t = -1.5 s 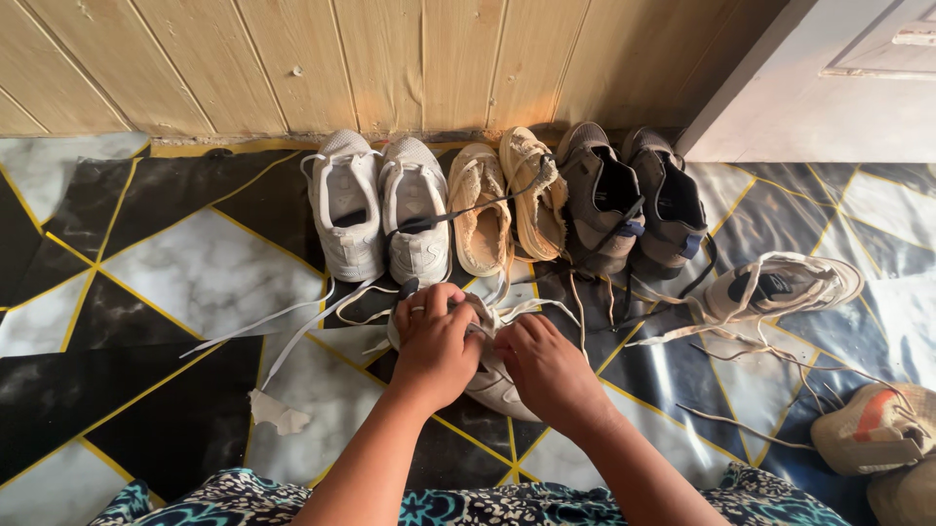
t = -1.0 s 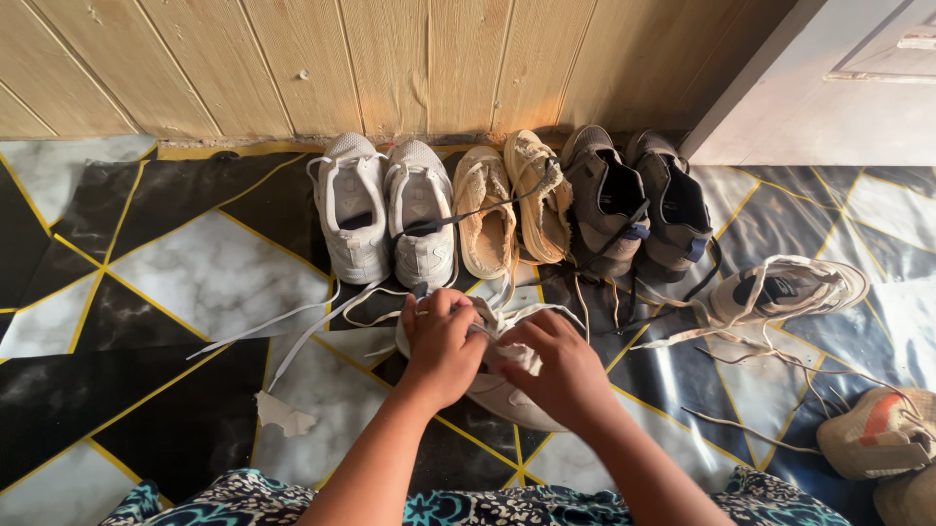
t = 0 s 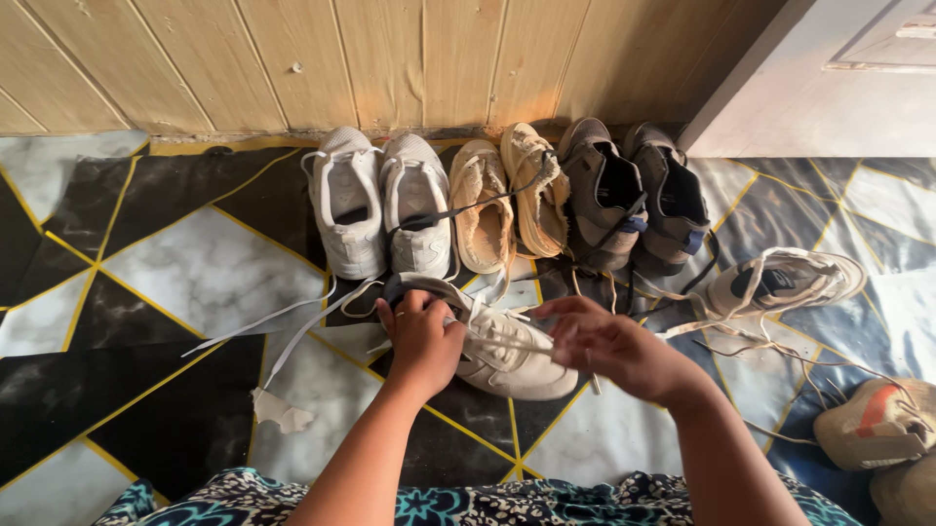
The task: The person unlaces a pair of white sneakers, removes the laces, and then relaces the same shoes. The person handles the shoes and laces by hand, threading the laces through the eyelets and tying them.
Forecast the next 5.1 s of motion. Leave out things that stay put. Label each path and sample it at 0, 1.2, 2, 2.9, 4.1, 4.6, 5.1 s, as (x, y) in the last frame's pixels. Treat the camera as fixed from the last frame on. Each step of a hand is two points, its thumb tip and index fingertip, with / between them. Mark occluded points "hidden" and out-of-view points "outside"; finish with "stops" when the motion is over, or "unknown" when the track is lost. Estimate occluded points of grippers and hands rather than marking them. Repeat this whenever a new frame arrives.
white and grey sneaker with black stripe: (486, 345) (488, 375) (479, 394) (475, 400) (495, 374) (474, 335) (471, 325)
left hand: (459, 322)/(452, 318) (475, 333)/(471, 340) (483, 343)/(471, 353) (473, 350)/(464, 351) (454, 300)/(512, 327) (452, 293)/(456, 269) (443, 281)/(456, 271)
right hand: (547, 355)/(548, 356) (514, 359)/(500, 350) (512, 370)/(509, 363) (495, 386)/(500, 374) (545, 326)/(547, 324) (530, 345)/(545, 323) (553, 301)/(549, 304)

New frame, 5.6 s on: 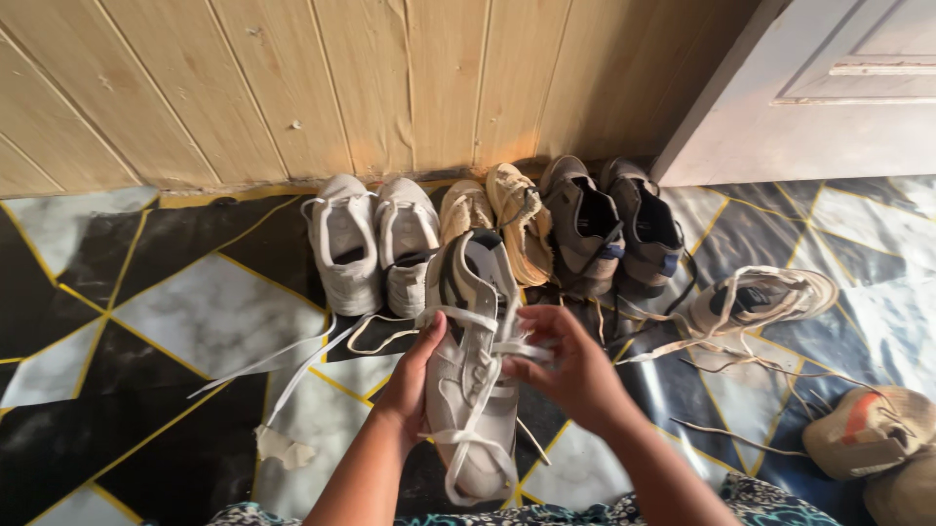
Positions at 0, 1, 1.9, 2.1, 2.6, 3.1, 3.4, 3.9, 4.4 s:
white and grey sneaker with black stripe: (472, 365) (455, 339) (476, 346) (469, 339) (473, 360) (477, 360) (484, 358) (457, 344) (462, 349)
left hand: (434, 312)/(485, 330) (433, 310)/(422, 283) (462, 322)/(445, 289) (458, 317)/(432, 285) (448, 317)/(444, 291) (461, 324)/(429, 299) (456, 321)/(414, 309) (440, 309)/(402, 307) (442, 318)/(397, 307)
right hand: (508, 365)/(519, 320) (634, 298)/(681, 289) (549, 346)/(558, 328) (553, 335)/(559, 322) (607, 319)/(617, 292) (489, 381)/(505, 379) (519, 393)/(534, 386) (507, 401)/(520, 398) (490, 387)/(495, 382)

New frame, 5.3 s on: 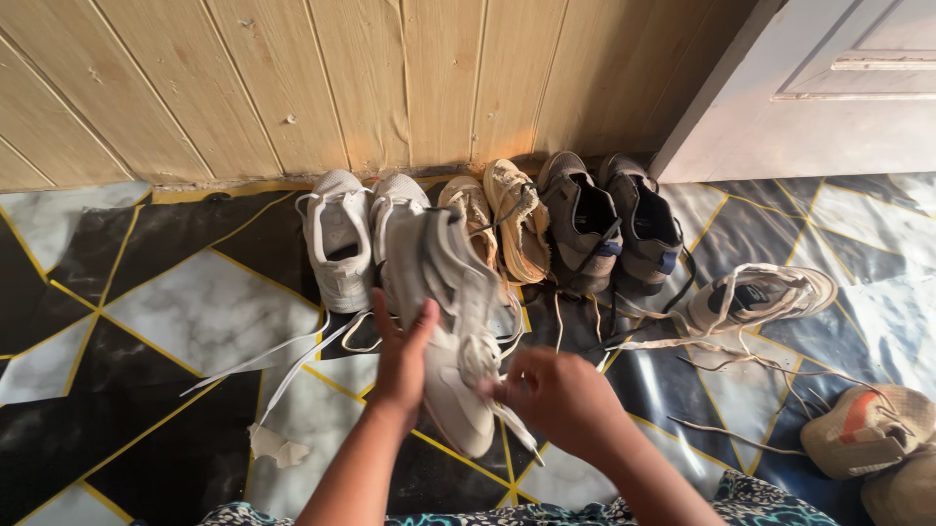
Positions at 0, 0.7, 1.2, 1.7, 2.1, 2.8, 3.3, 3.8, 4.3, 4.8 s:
white and grey sneaker with black stripe: (450, 330) (424, 320) (457, 338) (494, 402) (480, 383) (484, 333) (452, 345) (421, 318) (429, 322) (421, 321)
left hand: (428, 307)/(379, 295) (387, 296)/(379, 269) (433, 305)/(409, 280) (484, 344)/(455, 341) (465, 319)/(478, 317) (476, 328)/(396, 280) (443, 307)/(375, 295) (418, 302)/(349, 291) (435, 310)/(348, 290) (424, 313)/(344, 296)
right hand: (489, 400)/(515, 399) (495, 467)/(526, 436) (510, 375)/(513, 366) (565, 317)/(577, 296) (519, 394)/(517, 382) (505, 401)/(541, 397) (506, 401)/(541, 400) (551, 387)/(538, 394) (558, 400)/(581, 403) (590, 366)/(595, 363)

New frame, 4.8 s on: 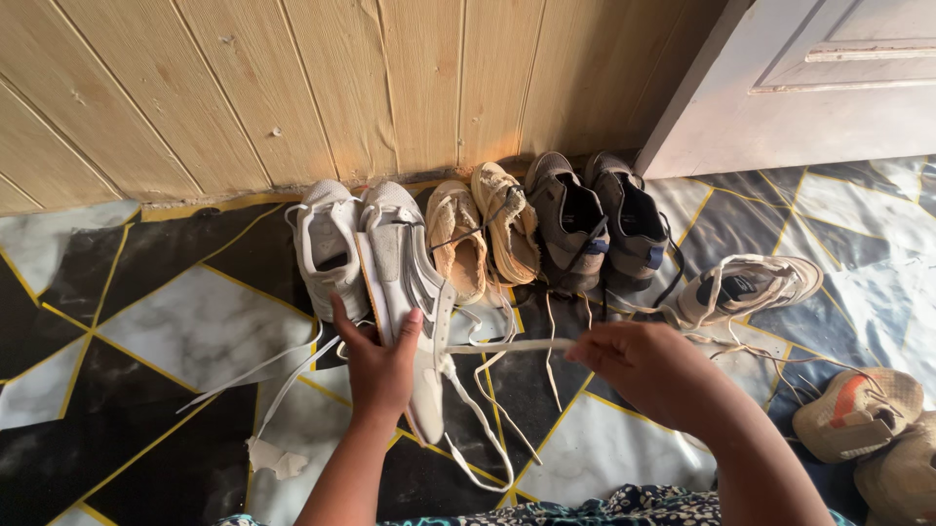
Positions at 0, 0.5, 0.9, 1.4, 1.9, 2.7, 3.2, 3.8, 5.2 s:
white and grey sneaker with black stripe: (411, 324) (460, 351) (465, 357) (467, 358) (464, 351) (449, 349) (465, 354) (452, 343) (459, 347)
left hand: (413, 317)/(333, 303) (417, 313)/(434, 297) (427, 316)/(451, 301) (431, 316)/(441, 297) (433, 318)/(399, 314) (416, 311)/(402, 303) (439, 323)/(390, 317) (425, 315)/(380, 300) (426, 306)/(429, 282)
right hand: (578, 361)/(583, 358) (489, 382)/(500, 354) (511, 372)/(519, 362) (480, 384)/(496, 379) (489, 399)/(505, 387) (493, 456)/(510, 448) (485, 419)/(499, 415) (474, 417)/(492, 419) (520, 371)/(524, 357)

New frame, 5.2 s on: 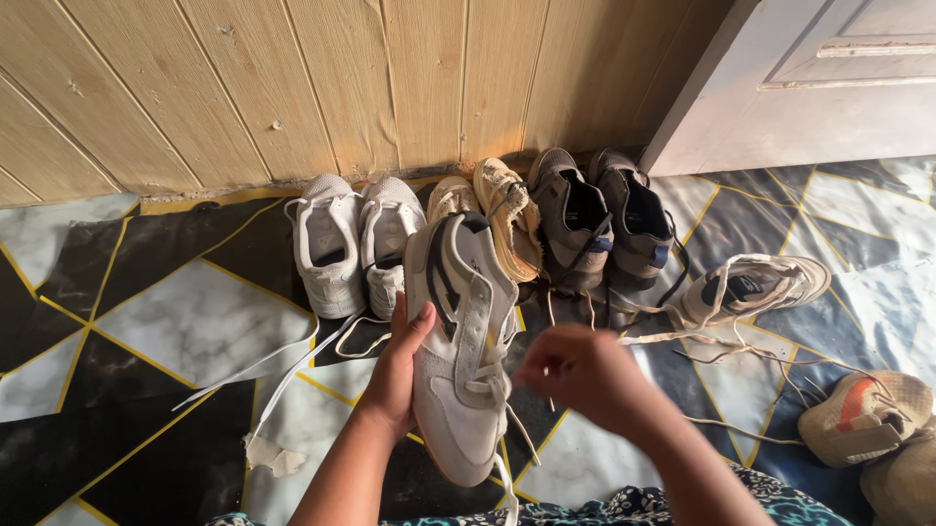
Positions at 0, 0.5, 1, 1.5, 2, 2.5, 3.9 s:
white and grey sneaker with black stripe: (461, 346) (466, 360) (456, 345) (450, 352) (458, 355) (429, 320) (395, 304)
left hand: (427, 305)/(430, 280) (436, 316)/(408, 307) (438, 315)/(383, 291) (409, 304)/(443, 297) (415, 304)/(451, 296) (407, 303)/(356, 280) (391, 295)/(320, 284)
right hand: (522, 371)/(525, 356) (488, 390)/(490, 380) (492, 380)/(498, 371) (499, 388)/(504, 371) (499, 375)/(502, 361) (502, 384)/(516, 378) (596, 303)/(615, 275)

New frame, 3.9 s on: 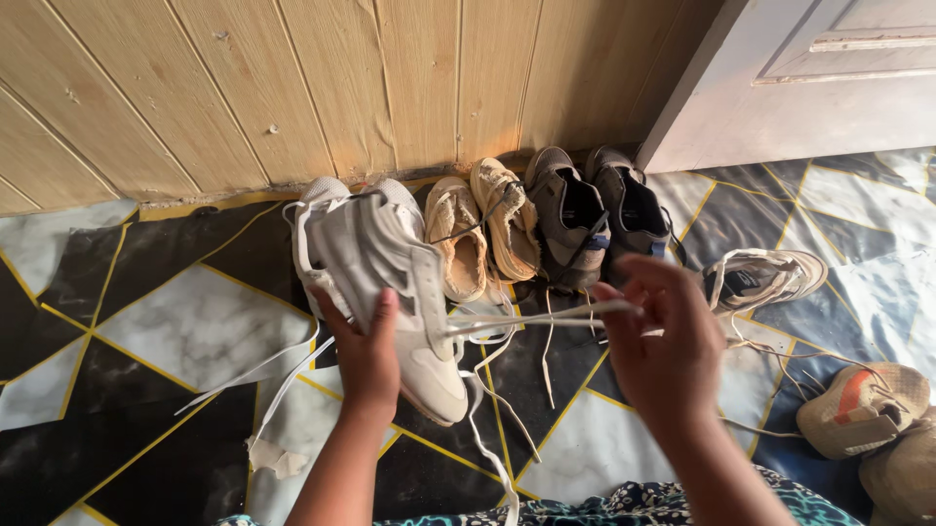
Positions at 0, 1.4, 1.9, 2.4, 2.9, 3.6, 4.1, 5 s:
white and grey sneaker with black stripe: (395, 304) (463, 356) (483, 388) (472, 390) (479, 418) (538, 408) (929, 193) outside
left hand: (391, 295)/(320, 284) (420, 312)/(462, 306) (459, 330)/(474, 308) (452, 332)/(451, 319) (469, 354)/(508, 368) (480, 355)/(528, 381) (439, 361)/(430, 354) (437, 339)/(417, 266)
right hand: (593, 301)/(612, 272) (507, 413)/(519, 393) (557, 405)/(578, 379) (547, 391)/(551, 396) (588, 318)/(580, 308) (602, 341)/(580, 308) (784, 286)/(776, 270) (729, 341)/(796, 355)

